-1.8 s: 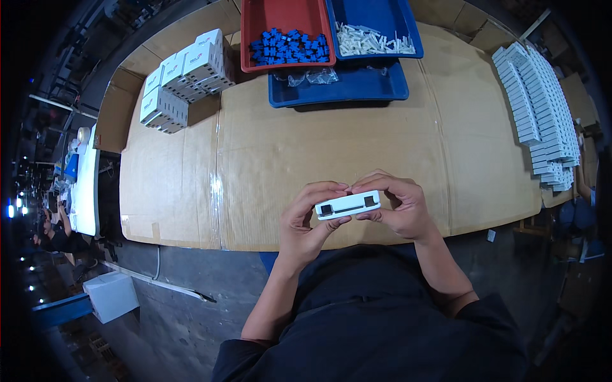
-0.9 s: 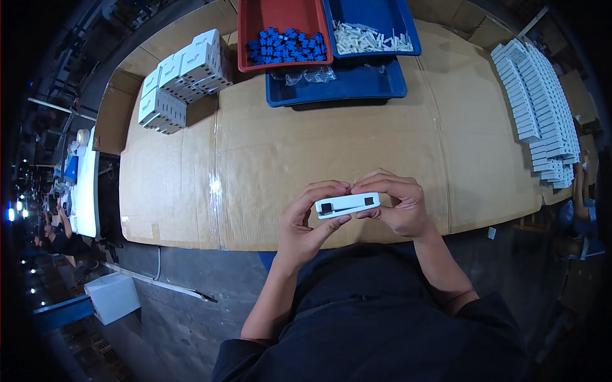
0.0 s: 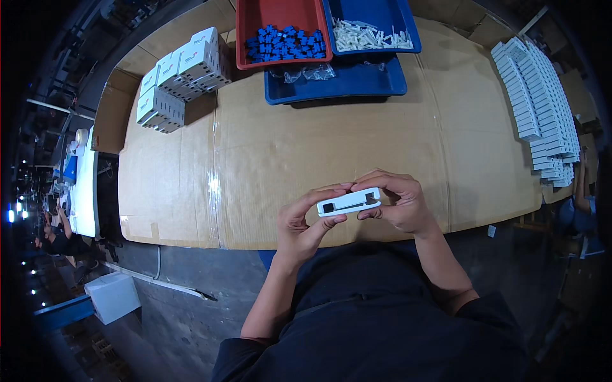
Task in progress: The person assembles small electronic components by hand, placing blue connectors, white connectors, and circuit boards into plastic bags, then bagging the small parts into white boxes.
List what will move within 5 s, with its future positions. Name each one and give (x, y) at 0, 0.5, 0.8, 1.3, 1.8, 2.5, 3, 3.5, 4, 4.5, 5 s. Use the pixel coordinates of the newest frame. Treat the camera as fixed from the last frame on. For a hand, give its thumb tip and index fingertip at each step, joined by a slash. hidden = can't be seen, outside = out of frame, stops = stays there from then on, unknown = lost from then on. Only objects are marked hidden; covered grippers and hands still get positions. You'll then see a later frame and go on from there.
white plastic terminal box: (348, 202) (348, 202) (349, 201) (352, 195) (341, 198) (337, 193) (344, 182) (341, 175) (351, 182) (371, 155) (452, 159)
left hand: (346, 217)/(340, 194) (347, 215)/(340, 191) (346, 214)/(340, 190) (349, 211)/(337, 183) (344, 210)/(339, 191) (336, 199)/(325, 181) (319, 185)/(328, 172) (324, 179)/(326, 170) (348, 207)/(338, 174) outside unknown
right hand: (358, 217)/(353, 189) (358, 213)/(354, 189) (358, 214)/(355, 189) (361, 210)/(359, 184) (353, 211)/(349, 182) (353, 202)/(352, 179) (362, 190)/(362, 169) (366, 171)/(365, 140) (346, 212)/(356, 145) (364, 183)/(377, 134) (441, 171)/(460, 145)

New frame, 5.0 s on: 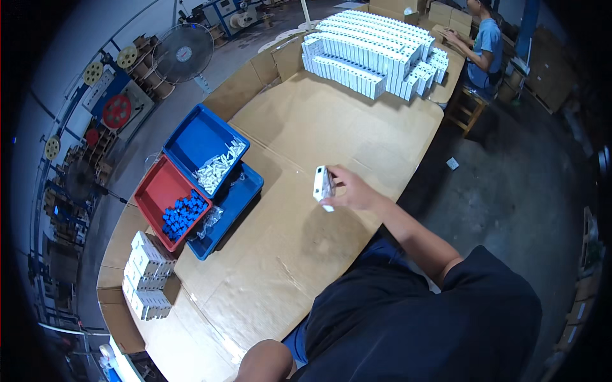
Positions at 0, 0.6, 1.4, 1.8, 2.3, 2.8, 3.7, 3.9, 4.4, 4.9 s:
white plastic terminal box: (323, 187) (378, 137) (427, 72) (417, 71) (417, 73) hidden hidden hidden hidden hidden
right hand: (322, 204)/(322, 170) (372, 147)/(381, 121) (424, 64)/(435, 60) (411, 63)/(417, 55) (416, 65)/(415, 57) (422, 69)/(421, 59) (236, 184)/(229, 181) (177, 222)/(174, 218) (141, 233)/(143, 219) (141, 242)/(151, 231)

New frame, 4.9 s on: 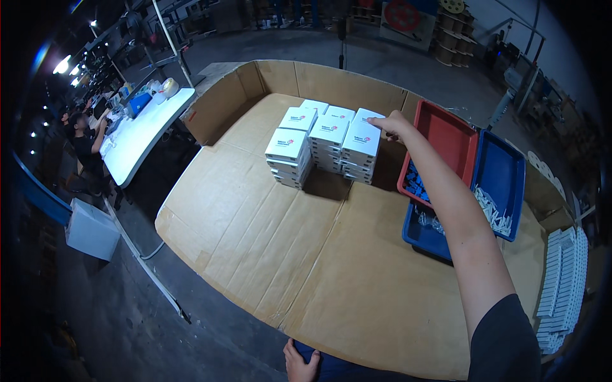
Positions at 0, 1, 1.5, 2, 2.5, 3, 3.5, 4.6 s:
white plastic terminal box base: (369, 120) (513, 178) (498, 294) (431, 348) (429, 348) (425, 336) (423, 335) (418, 322)
white plastic terminal box lid: (369, 117) (514, 171) (496, 293) (428, 345) (426, 345) (422, 334) (421, 333) (414, 319)
right hand: (365, 121)/(378, 128) (484, 174)/(508, 164) (505, 274)/(497, 245) (431, 340)/(436, 320) (415, 354)/(433, 320) (418, 344)/(427, 315) (419, 342)/(424, 314) (409, 328)/(414, 310)

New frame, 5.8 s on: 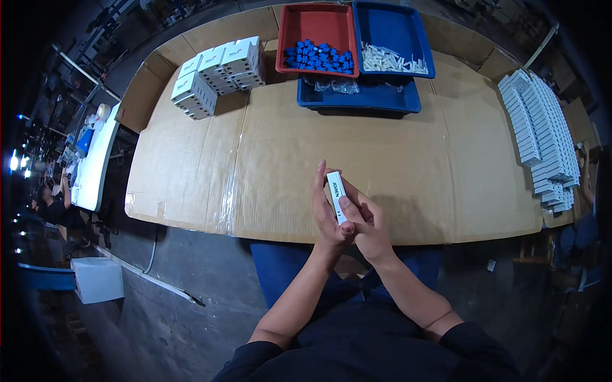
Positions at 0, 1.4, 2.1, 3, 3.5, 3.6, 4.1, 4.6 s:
white plastic terminal box base: (339, 198) (338, 210) (351, 211) (342, 202) (339, 204) (339, 204) (338, 202) (334, 201)
white plastic terminal box lid: (337, 198) (335, 209) (347, 211) (338, 204) (335, 204) (335, 204) (335, 201) (331, 199)
left hand: (347, 228)/(324, 165) (332, 236)/(323, 181) (330, 195)/(361, 191) (336, 197)/(328, 175) (334, 198)/(333, 191) (334, 198)/(337, 192) (330, 194)/(348, 203) (331, 195)/(325, 177)
right hand: (341, 199)/(339, 179) (348, 211)/(338, 196) (347, 242)/(349, 185) (362, 222)/(355, 185) (355, 225)/(349, 196) stops

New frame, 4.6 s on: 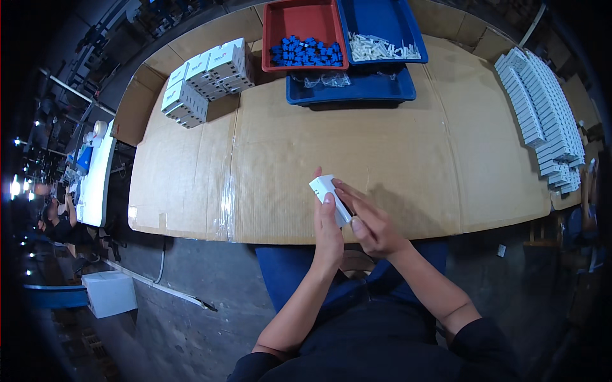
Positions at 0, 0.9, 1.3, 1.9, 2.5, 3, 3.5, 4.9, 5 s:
white plastic terminal box base: (332, 200) (351, 211) (352, 211) (341, 202) (337, 206) (344, 211) (337, 218) (371, 203) (372, 198)
white plastic terminal box lid: (328, 199) (347, 210) (349, 211) (338, 201) (332, 206) (341, 211) (334, 218) (366, 203) (369, 198)
left hand: (328, 194)/(322, 175) (334, 200)/(362, 200) (344, 204)/(362, 206) (339, 204)/(324, 178) (339, 214)/(319, 183) (358, 239)/(321, 181) (339, 244)/(326, 193) (352, 208)/(361, 193) (375, 215)/(347, 181)
right hand: (354, 219)/(345, 191) (345, 246)/(351, 189) (360, 237)/(353, 190) (353, 227)/(348, 187) (350, 226)/(342, 201) (345, 217)/(341, 194) (340, 226)/(337, 201) (388, 230)/(369, 184) (406, 214)/(369, 176)

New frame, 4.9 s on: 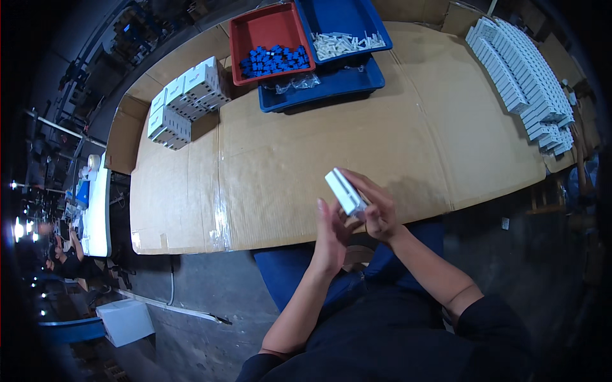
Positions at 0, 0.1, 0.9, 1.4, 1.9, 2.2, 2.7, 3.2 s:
white plastic terminal box base: (347, 192) (350, 188) (321, 196) (324, 198) (331, 196) (320, 192) (317, 208) (317, 196)
white plastic terminal box lid: (342, 193) (346, 188) (317, 196) (320, 199) (332, 195) (325, 191) (326, 202) (349, 175)
left hand: (332, 200)/(342, 185) (355, 203)/(325, 175) (314, 193)/(324, 188) (314, 193)/(328, 194) (347, 222)/(290, 176) (304, 196)/(307, 169) (301, 216)/(308, 178) (283, 189)/(303, 168)
right hand: (366, 216)/(344, 175) (382, 197)/(344, 167) (339, 215)/(332, 195) (342, 210)/(336, 191) (336, 201)/(326, 187) (329, 219)/(330, 182) (335, 221)/(332, 193) (361, 180)/(356, 177)

